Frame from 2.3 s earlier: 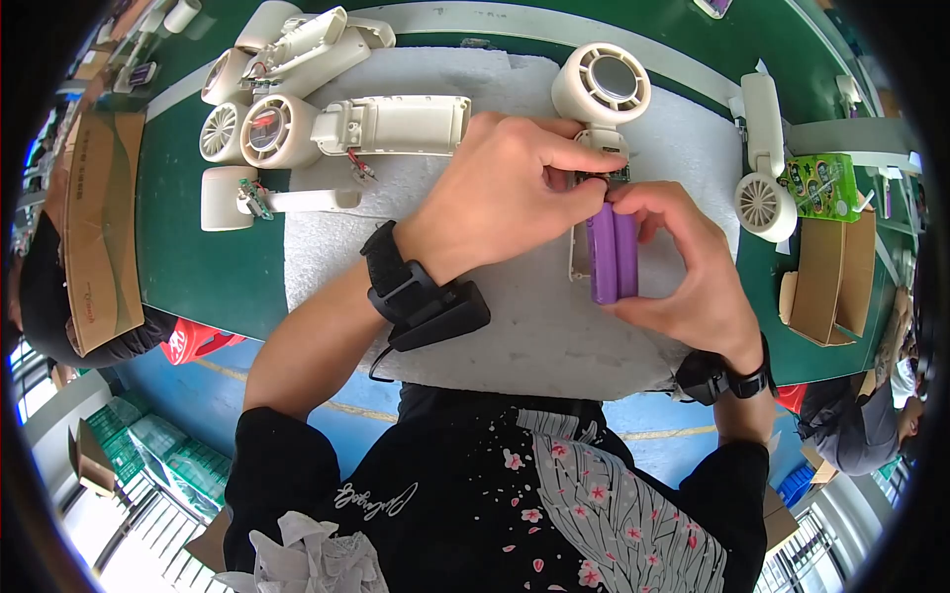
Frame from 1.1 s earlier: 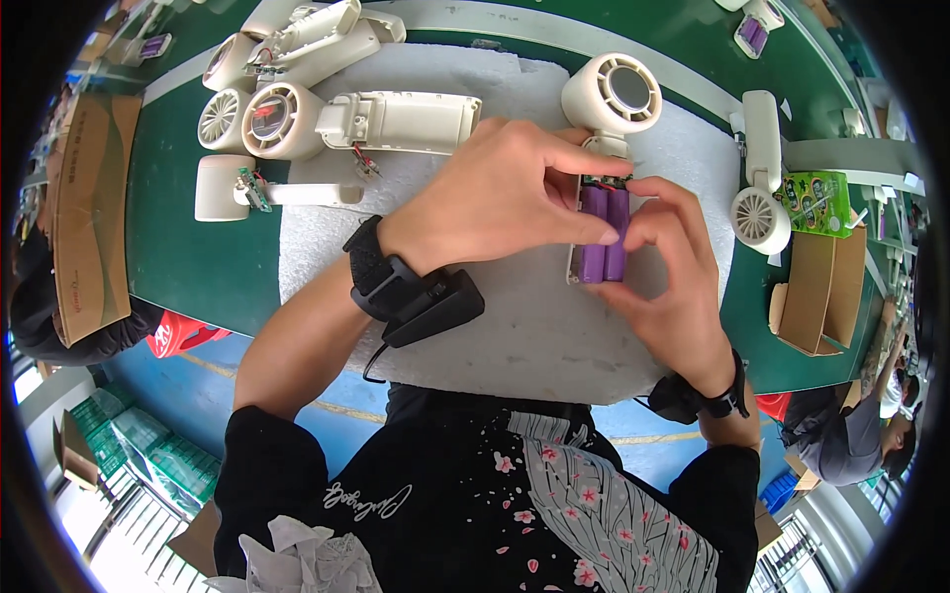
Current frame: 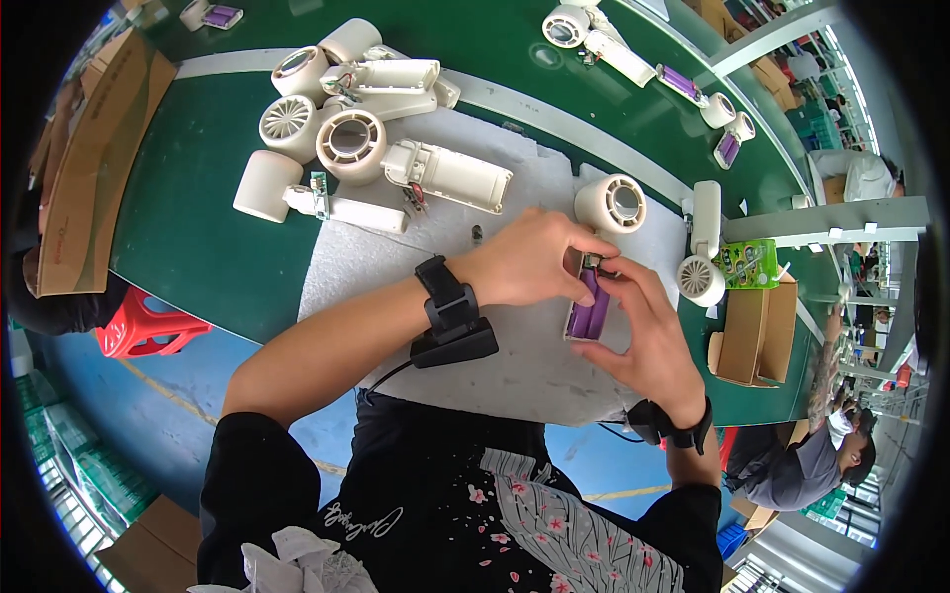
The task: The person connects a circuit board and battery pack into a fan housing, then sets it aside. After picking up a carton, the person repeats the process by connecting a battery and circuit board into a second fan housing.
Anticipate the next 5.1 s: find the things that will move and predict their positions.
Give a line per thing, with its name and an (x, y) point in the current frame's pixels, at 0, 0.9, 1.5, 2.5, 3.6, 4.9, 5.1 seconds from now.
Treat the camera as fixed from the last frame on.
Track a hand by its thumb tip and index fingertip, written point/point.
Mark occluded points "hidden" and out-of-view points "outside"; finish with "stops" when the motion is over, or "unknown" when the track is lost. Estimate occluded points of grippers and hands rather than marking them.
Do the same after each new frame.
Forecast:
white fan housing: (597, 252) hidden hidden (769, 178) stops
purple battery pack: (588, 307) hidden hidden (763, 194) stops
white fan housing: (597, 43) (613, 56) (638, 59) (680, 234) (606, 270) (599, 257) (595, 256)
white fan housing: (597, 15) (597, 15) (636, 28) (704, 202) (710, 233) stops
green drink carton: (748, 264) (748, 264) (748, 264) (748, 264) (748, 264) (711, 401) (724, 418)
left hand: (583, 303)/(613, 260) (594, 257)/(609, 230) (606, 262)/(619, 241) (598, 258)/(611, 240) (598, 269)/(595, 198) (577, 276)/(585, 191) (575, 274)/(582, 189)
right hand: (588, 323)/(605, 283) (635, 78)/(650, 53) (624, 60)/(636, 69) (673, 242)/(699, 259) (780, 300)/(794, 297) (691, 498)/(753, 497) (715, 510)/(775, 502)

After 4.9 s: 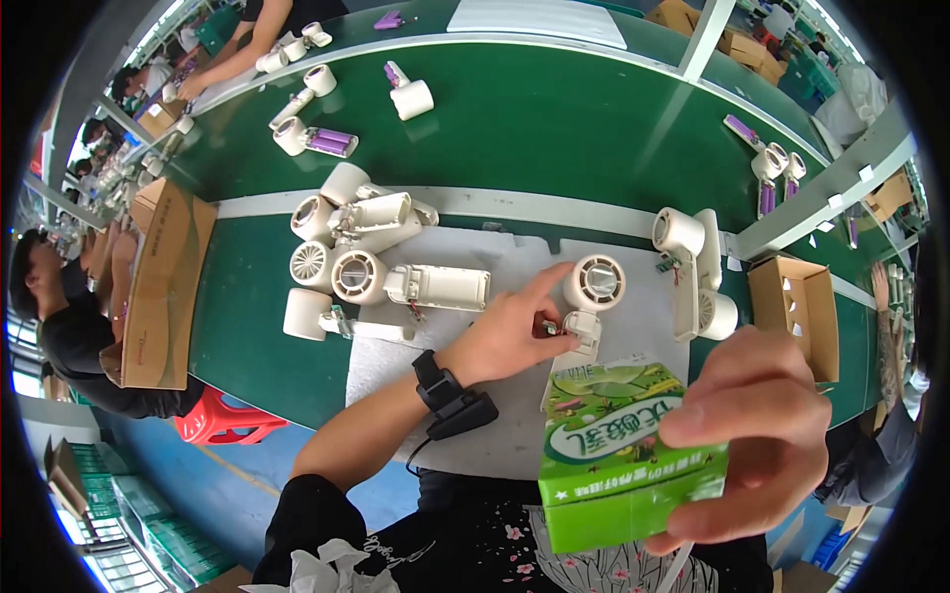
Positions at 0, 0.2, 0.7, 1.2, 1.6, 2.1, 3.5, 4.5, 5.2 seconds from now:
right hand: (627, 546)/(655, 553) (646, 560)/(678, 561) (674, 525)/(702, 499) (644, 588)/(675, 568) (637, 558)/(664, 552) (658, 539)/(689, 535) (646, 539)/(663, 572) stops

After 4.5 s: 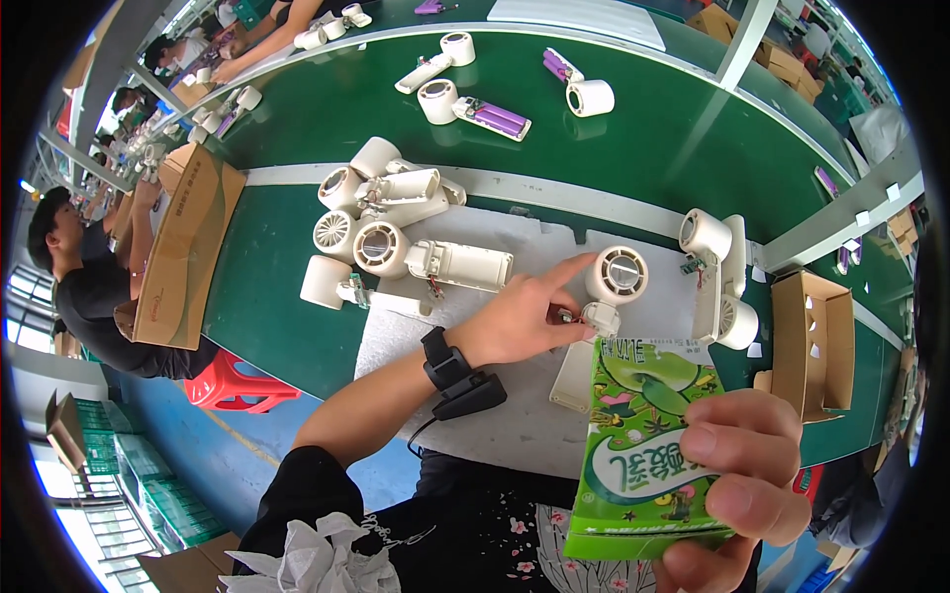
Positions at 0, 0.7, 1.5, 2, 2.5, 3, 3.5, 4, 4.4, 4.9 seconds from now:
right hand: (643, 543)/(651, 579) (647, 539)/(655, 577) (645, 530)/(663, 566) (646, 531)/(667, 566) (643, 530)/(664, 563) (643, 526)/(660, 561) (639, 529)/(663, 560) (637, 523)/(663, 557) (641, 529)/(663, 556) (643, 533)/(662, 548)

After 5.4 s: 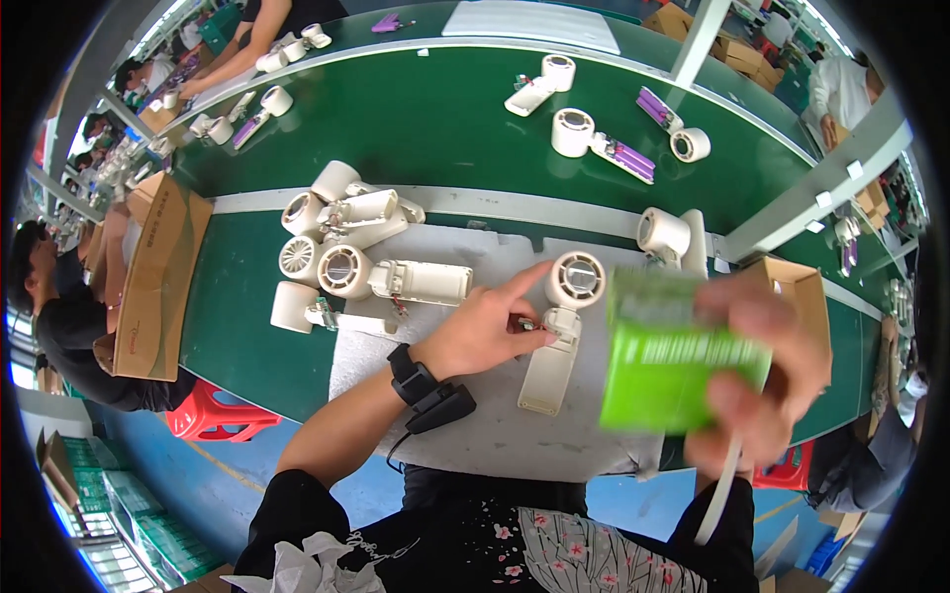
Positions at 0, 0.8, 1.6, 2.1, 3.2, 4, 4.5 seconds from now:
white fan housing: (561, 328) (573, 323) (610, 309) (514, 347) (557, 354) stops
green drink carton: (680, 356) (740, 273) (741, 278) stops
white fan housing: (540, 85) (540, 85) (594, 85) (472, 158) (456, 275) stops
purple battery pack: hidden hidden hidden hidden hidden (565, 336) (602, 358)
left hand: (547, 340)/(547, 259) (558, 338)/(557, 254) (575, 326)/(578, 252) (471, 410)/(480, 311) (88, 264)/(87, 274) (575, 245)/(575, 267) (590, 350)/(546, 236)
right hand: (672, 440)/(712, 371) (762, 263)/(783, 240) (573, 115)/(582, 103) (516, 141)/(511, 126) (585, 306)/(590, 301) (550, 360)/(603, 287) (539, 375)/(574, 326)

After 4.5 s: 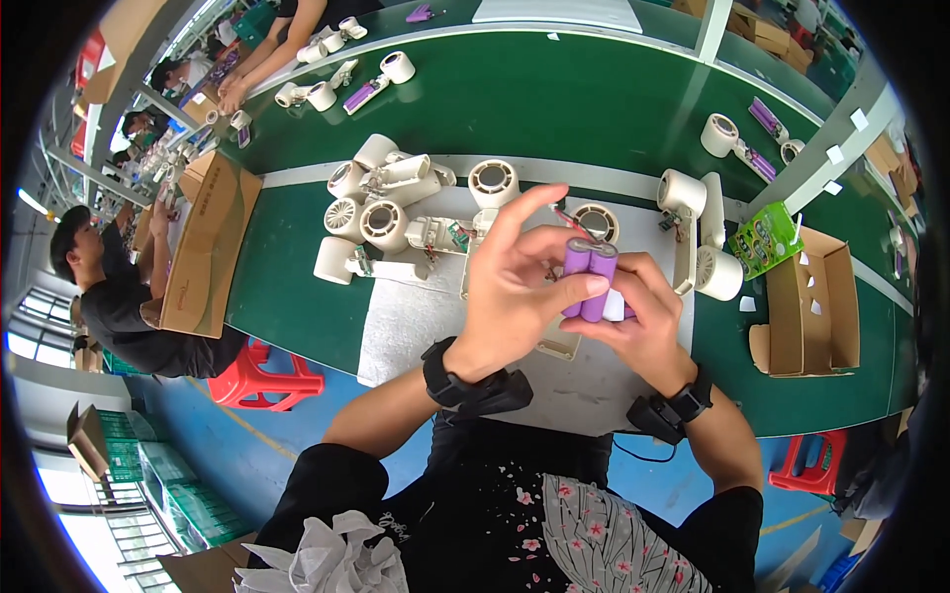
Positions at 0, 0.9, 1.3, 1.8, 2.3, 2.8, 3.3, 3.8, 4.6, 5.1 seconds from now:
white fan housing: (572, 304) (572, 304) (572, 304) (595, 292) (591, 303) (565, 336) (542, 341) (533, 336) stops
purple battery pack: (588, 277) (344, 324) stops
purple battery pack: (622, 307) (634, 254) (637, 265) (604, 310) (598, 312) (593, 350) (632, 350) (612, 369) (616, 354) (619, 356)
left hand: (604, 288)/(559, 181) (340, 311)/(342, 294) (545, 301)/(558, 275) (569, 311)/(577, 297) (571, 339)/(579, 310) (552, 354)/(564, 335) (559, 355)/(562, 337) (565, 345)/(562, 340) (559, 346)/(561, 339) (551, 359)/(560, 327)
right hand: (562, 322)/(595, 273) (613, 258)/(623, 221) (616, 254)/(631, 240) (600, 307)/(597, 290) (592, 313)/(590, 298) (579, 353)/(581, 334) (596, 355)/(599, 342) (581, 374)/(581, 356) (579, 348)/(577, 335) (583, 354)/(577, 342)

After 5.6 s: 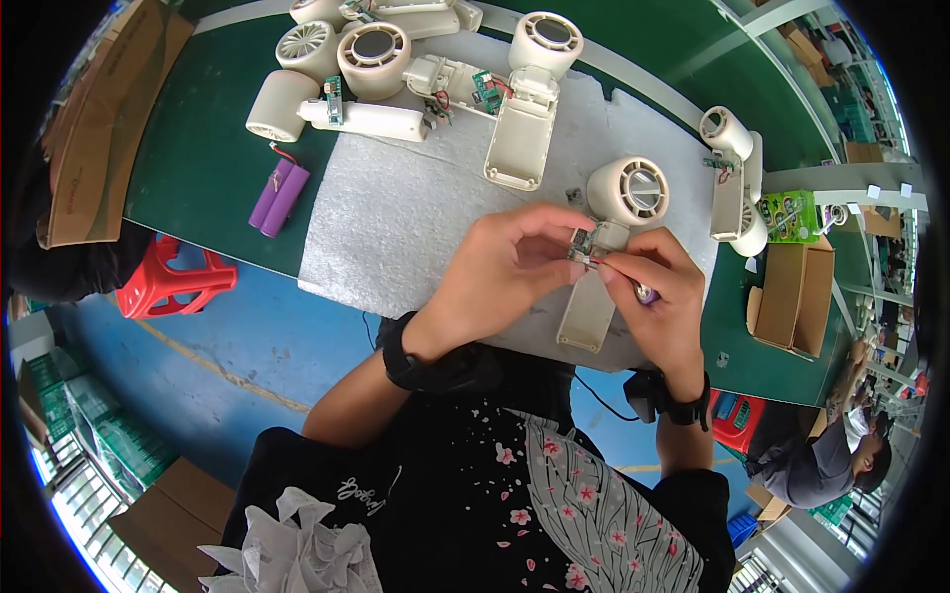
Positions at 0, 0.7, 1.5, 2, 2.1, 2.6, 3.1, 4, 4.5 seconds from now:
left hand: (577, 274)/(589, 227) (576, 270)/(587, 224) (587, 268)/(616, 237) (585, 274)/(615, 246) (585, 274)/(614, 246) (581, 269)/(604, 242) (576, 284)/(604, 255) (583, 282)/(614, 241) (583, 285)/(618, 237)
right hand: (603, 274)/(603, 257) (604, 275)/(605, 258) (609, 271)/(625, 235) (608, 277)/(623, 245) (608, 278)/(622, 247) (603, 267)/(618, 232) (606, 283)/(618, 241) (619, 278)/(627, 253) (615, 279)/(625, 254)

